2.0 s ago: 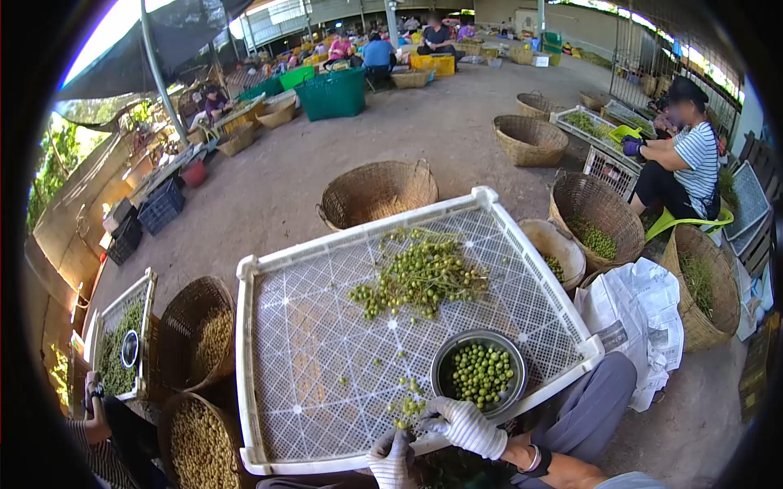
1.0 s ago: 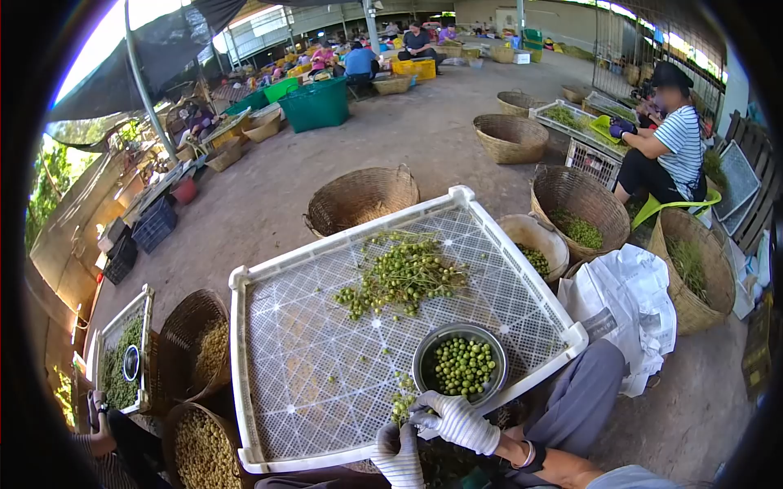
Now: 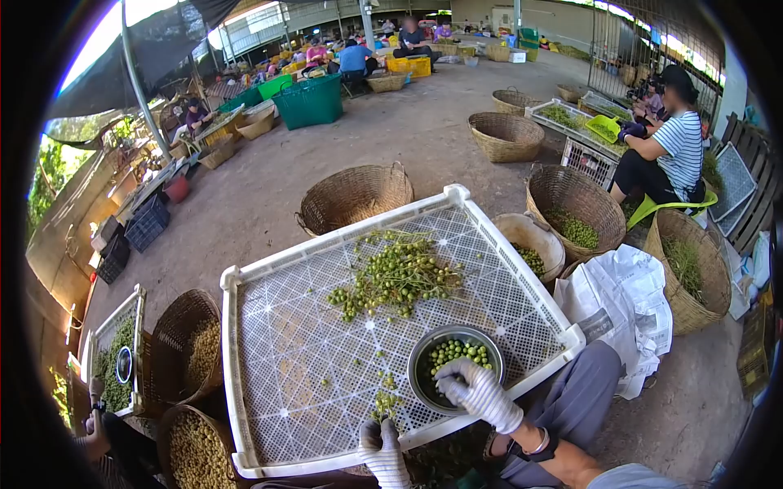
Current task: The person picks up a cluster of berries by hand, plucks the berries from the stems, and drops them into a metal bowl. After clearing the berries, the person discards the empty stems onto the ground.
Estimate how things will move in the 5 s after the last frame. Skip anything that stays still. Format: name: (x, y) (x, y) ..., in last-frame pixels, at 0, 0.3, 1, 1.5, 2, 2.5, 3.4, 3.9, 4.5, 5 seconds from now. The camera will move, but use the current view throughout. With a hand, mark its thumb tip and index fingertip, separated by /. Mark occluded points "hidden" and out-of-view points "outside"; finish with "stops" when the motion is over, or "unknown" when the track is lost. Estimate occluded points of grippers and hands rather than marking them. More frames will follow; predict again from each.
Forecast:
green berry cluster on thin stem: (387, 401) (389, 401) (406, 404) (393, 407) (384, 413) (392, 410) (398, 419) (386, 410) (386, 407) (378, 410)
left hand: (389, 425)/(388, 417) (394, 432)/(387, 417) (399, 430)/(402, 420) (400, 431)/(402, 423) (382, 439)/(385, 431) (408, 446)/(394, 433) (405, 439)/(407, 432) (396, 437)/(384, 422) (397, 426)/(396, 419) (391, 429)/(393, 421)
right hand: (442, 386)/(440, 380) (442, 385)/(438, 375) (419, 402)/(421, 384) (409, 422)/(407, 404) (421, 419)/(414, 400) (402, 433)/(398, 421) (413, 433)/(408, 427) (411, 442)/(410, 426) (422, 422)/(417, 424) (447, 379)/(444, 368)

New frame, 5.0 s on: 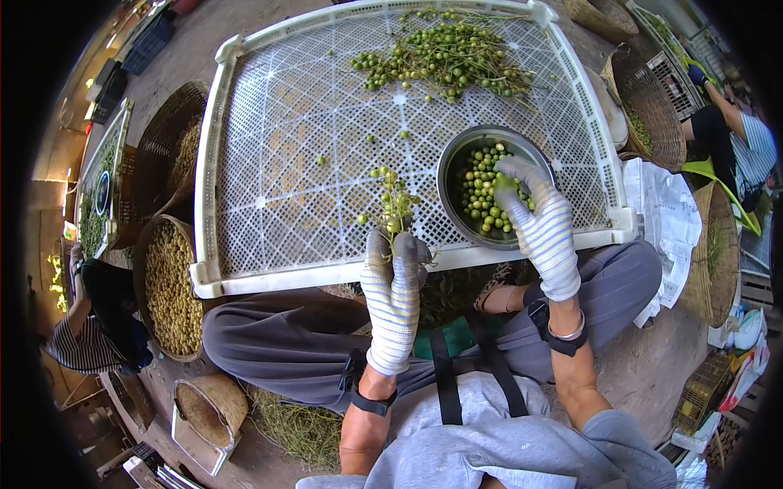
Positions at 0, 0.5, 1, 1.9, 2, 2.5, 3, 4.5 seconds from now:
green berry cluster on thin stem: (393, 205) (422, 210) (431, 235) (429, 238) (428, 238) (429, 235) (437, 239) hidden
left hand: (406, 241)/(410, 229) (413, 253)/(409, 224) (426, 250)/(414, 231) (423, 249)/(416, 235) (424, 250)/(418, 239) (423, 248)/(413, 236) (435, 257)/(431, 239) (439, 250)/(441, 253)
right hand: (503, 190)/(503, 172) (439, 255)/(442, 232) (449, 258)/(452, 222) (438, 262)/(447, 240) (442, 258)/(448, 239) (466, 238)/(472, 216) (447, 252)/(451, 237) (470, 217)/(471, 189)

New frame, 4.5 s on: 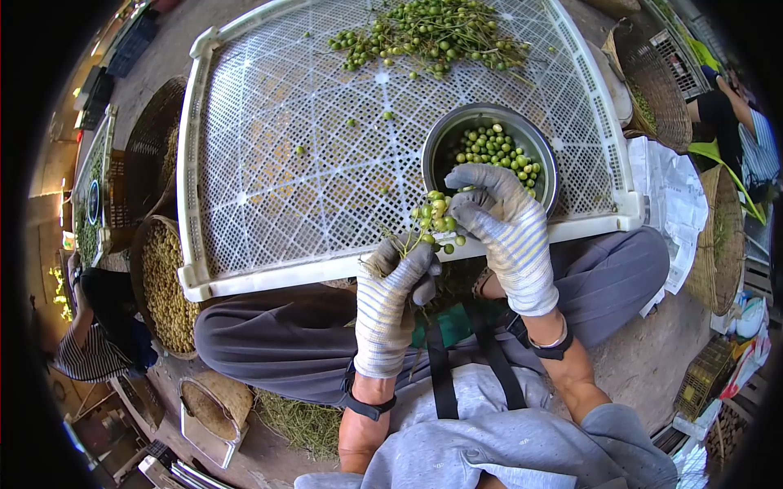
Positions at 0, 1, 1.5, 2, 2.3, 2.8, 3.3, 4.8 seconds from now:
green berry cluster on long branched stem: (431, 225) (402, 214) (406, 215) (410, 215) (416, 214) (413, 210) (429, 211) (449, 219)
left hand: (423, 247)/(426, 250) (390, 233)/(401, 249) (388, 234)/(402, 235) (397, 236)/(408, 243) (403, 238)/(413, 245) (397, 237)/(414, 235) (415, 234)/(434, 235) (441, 243)/(442, 242)
right hand: (457, 211)/(458, 178) (436, 246)/(440, 231) (437, 248)/(438, 228) (436, 252)/(435, 240) (440, 245)/(441, 235) (494, 187)/(498, 165) (452, 250)/(452, 228) (471, 242)/(466, 238)

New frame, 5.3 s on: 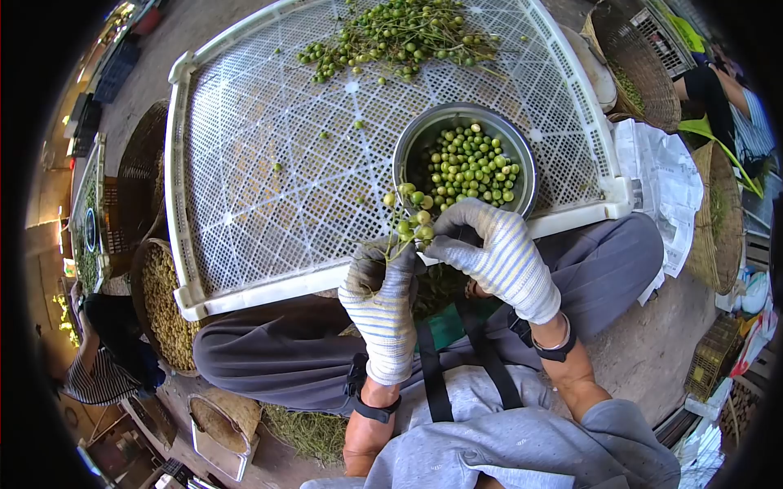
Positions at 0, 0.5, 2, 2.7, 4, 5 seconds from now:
green berry cluster on long branched stem: (410, 220) (379, 214) (402, 216) (400, 199) (434, 218) (431, 225)
left hand: (407, 248)/(402, 244) (371, 242)/(380, 252) (399, 248)/(399, 246) (396, 233)/(403, 242) (423, 244)/(429, 257) (418, 245)/(423, 253)
right hand: (431, 246)/(442, 228) (479, 199)/(466, 187) (425, 245)/(424, 228) (478, 228)/(463, 214) (461, 215)/(461, 197) (465, 207)/(449, 186)

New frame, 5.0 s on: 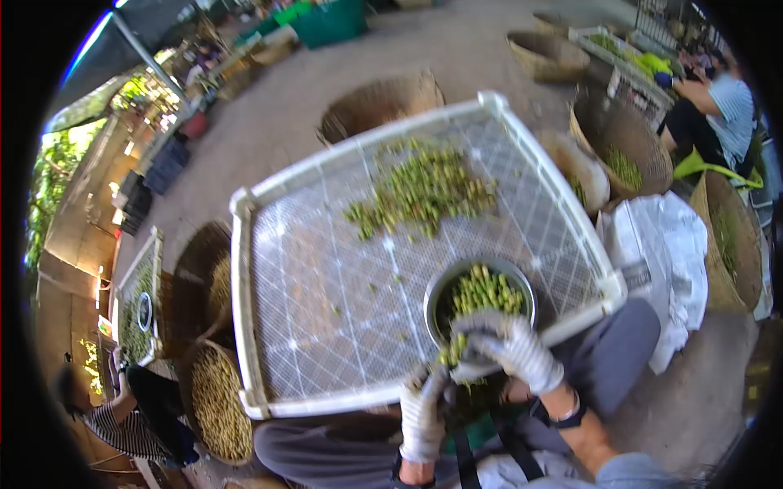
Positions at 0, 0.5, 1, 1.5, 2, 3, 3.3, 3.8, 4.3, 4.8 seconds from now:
green berry cluster on long branched stem: (451, 355) (448, 364) (454, 367) (451, 365) (461, 353) (456, 355) (453, 363) (450, 364) (448, 366) (444, 372)
left hand: (443, 369)/(448, 374) (441, 375)/(451, 379) (445, 380)/(457, 385) (440, 383)/(452, 385) (459, 394)/(457, 370) (455, 384)/(457, 371) (446, 373)/(458, 383) stops
right hand: (472, 341)/(460, 328) (466, 358)/(460, 339) (472, 364)/(461, 346) (475, 359)/(466, 345) (479, 342)/(471, 329) (472, 357)/(462, 340) (468, 369)/(457, 353) (466, 373)/(463, 356) (466, 373)/(462, 355) (468, 379)/(461, 364)

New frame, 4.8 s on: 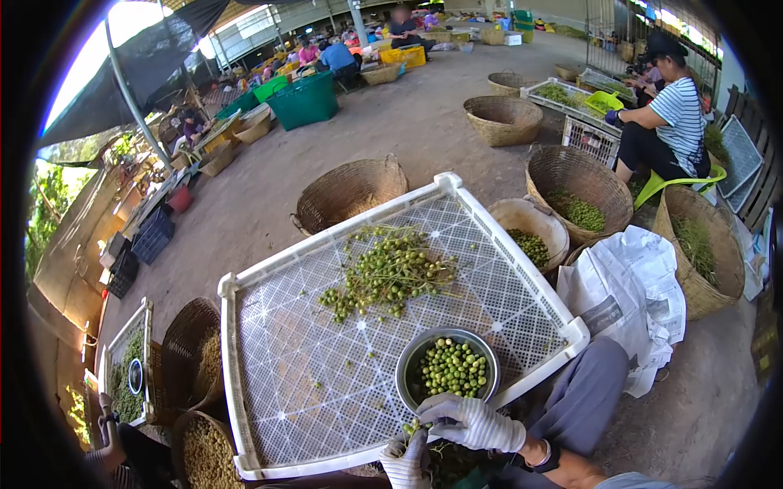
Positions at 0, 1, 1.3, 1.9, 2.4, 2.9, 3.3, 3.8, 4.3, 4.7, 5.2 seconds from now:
green berry cluster on long branched stem: (412, 429) (414, 425) (417, 420) (419, 419) (416, 420) (417, 419) (422, 437) (416, 428) (413, 424) (422, 416) (424, 416)
left hand: (418, 430)/(426, 436) (424, 433)/(422, 421) (421, 427)/(425, 423) (434, 441)/(417, 417) (435, 441)/(426, 425) (437, 442)/(424, 422) (435, 436)/(440, 436) (424, 430)/(422, 426) (421, 428)/(427, 424) (432, 424)/(433, 427) (434, 424)/(435, 427)
right hand: (435, 433)/(427, 420) (437, 433)/(426, 418) (442, 430)/(429, 417) (441, 437)/(436, 423) (437, 435)/(429, 423) (453, 406)/(450, 381) (439, 435)/(429, 422) (438, 433)/(427, 421) (433, 427)/(421, 418) (445, 423)/(435, 411) (447, 428)/(436, 414)

